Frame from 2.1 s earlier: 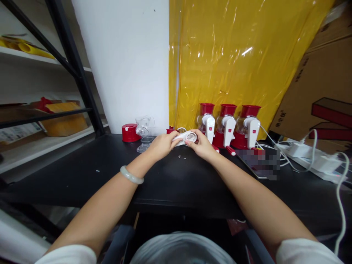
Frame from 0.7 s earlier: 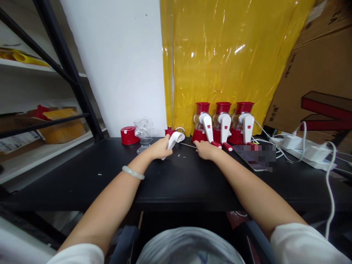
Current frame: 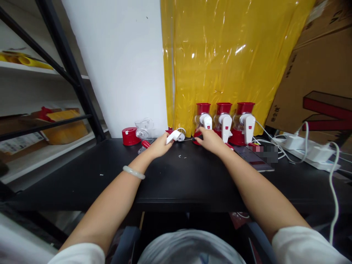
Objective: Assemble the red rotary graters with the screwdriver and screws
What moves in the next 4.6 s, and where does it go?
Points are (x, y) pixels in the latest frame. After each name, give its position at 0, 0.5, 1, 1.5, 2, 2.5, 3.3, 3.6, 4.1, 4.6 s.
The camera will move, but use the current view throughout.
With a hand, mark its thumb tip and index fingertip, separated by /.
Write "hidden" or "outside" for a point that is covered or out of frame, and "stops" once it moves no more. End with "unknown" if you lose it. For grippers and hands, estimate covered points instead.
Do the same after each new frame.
white crank handle with red grip: (172, 136) (175, 141) (176, 144) (176, 140) (174, 138) stops
black and yellow screwdriver: (197, 138) (208, 135) (208, 137) (210, 133) (210, 132) (210, 133) (209, 132) (209, 132) (208, 132) (206, 131)
small silver screw: (185, 157) (185, 157) (185, 157) (181, 147) (181, 145) (181, 145) (180, 146) (180, 147) stops
left hand: (175, 141)/(173, 139) (176, 146)/(175, 144) (176, 152)/(177, 151) (182, 155)/(179, 147) (180, 150)/(178, 145) (180, 150)/(178, 145) (180, 150)/(177, 146) (180, 150)/(177, 146) (179, 150)/(177, 145) (178, 149)/(175, 144)
right hand: (196, 138)/(196, 134) (219, 119)/(221, 122) (219, 119)/(220, 122) (226, 118)/(225, 120) (228, 116)/(228, 121) (227, 116)/(227, 121) (227, 115)/(227, 121) (226, 115)/(226, 121) (224, 116)/(225, 120) (222, 114)/(221, 122)

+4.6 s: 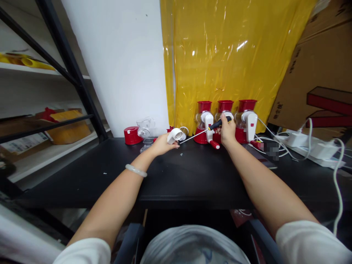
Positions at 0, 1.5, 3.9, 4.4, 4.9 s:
white crank handle with red grip: (174, 136) (165, 128) stops
black and yellow screwdriver: (208, 129) (207, 122) stops
small silver screw: (179, 144) (173, 125) hidden hidden hidden
left hand: (179, 147)/(177, 142) (173, 133)/(168, 133) stops

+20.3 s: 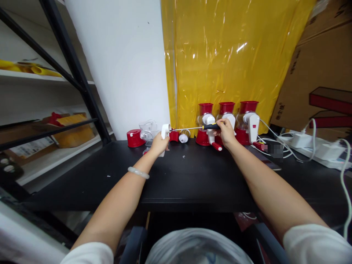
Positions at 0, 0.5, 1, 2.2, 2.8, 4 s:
right hand: (217, 122)/(219, 122) (217, 119)/(218, 129) (218, 121)/(218, 120) (216, 118)/(217, 123) (216, 123)/(216, 123) (216, 120)/(218, 129)

